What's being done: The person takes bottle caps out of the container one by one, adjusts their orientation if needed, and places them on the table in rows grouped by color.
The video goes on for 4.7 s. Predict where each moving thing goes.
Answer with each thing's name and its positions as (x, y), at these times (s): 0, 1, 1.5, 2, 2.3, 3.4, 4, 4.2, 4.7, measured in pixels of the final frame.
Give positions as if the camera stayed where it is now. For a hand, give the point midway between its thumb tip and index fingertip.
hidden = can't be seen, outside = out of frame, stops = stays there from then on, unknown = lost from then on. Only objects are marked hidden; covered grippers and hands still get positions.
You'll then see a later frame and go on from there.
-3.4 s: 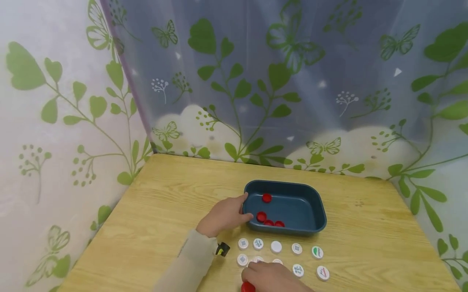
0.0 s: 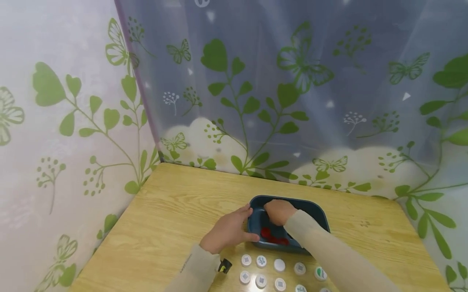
red bottle cap: hidden (282, 269) outside outside outside outside stops
right hand: (268, 213) (278, 261) (263, 287) (262, 291) outside outside outside outside (268, 269)

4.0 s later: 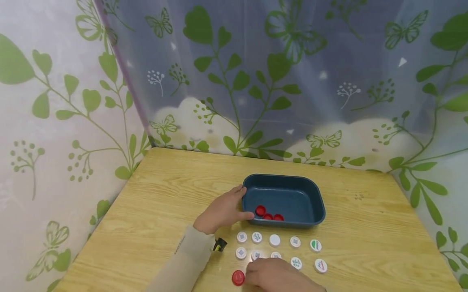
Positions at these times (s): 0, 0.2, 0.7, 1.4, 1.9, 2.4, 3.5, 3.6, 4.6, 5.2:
red bottle cap: (260, 211) (260, 211) (260, 211) (260, 212) (262, 211) (258, 213) (273, 284) stops
right hand: (245, 288) (253, 287) (261, 246) (261, 210) (262, 211) (261, 210) (265, 284) (266, 283) (276, 279) (271, 280)

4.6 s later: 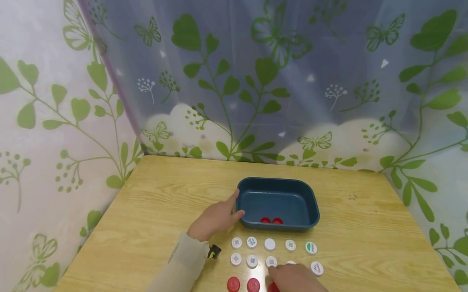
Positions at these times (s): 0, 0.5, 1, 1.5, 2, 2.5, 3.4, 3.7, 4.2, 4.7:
red bottle cap: (277, 221) (277, 221) (277, 221) (277, 221) (277, 218) (276, 192) (305, 287) outside stops

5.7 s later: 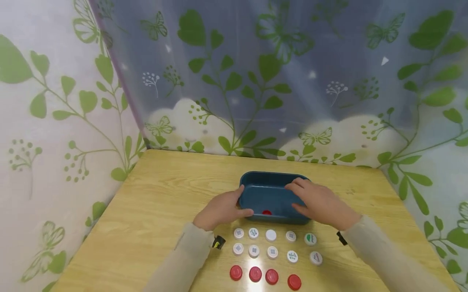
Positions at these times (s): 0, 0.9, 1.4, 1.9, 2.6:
red bottle cap: (267, 213) (266, 213) (275, 206) (321, 249) (324, 287)
right hand: (285, 199) (268, 210) (273, 205) (311, 245) (315, 278)

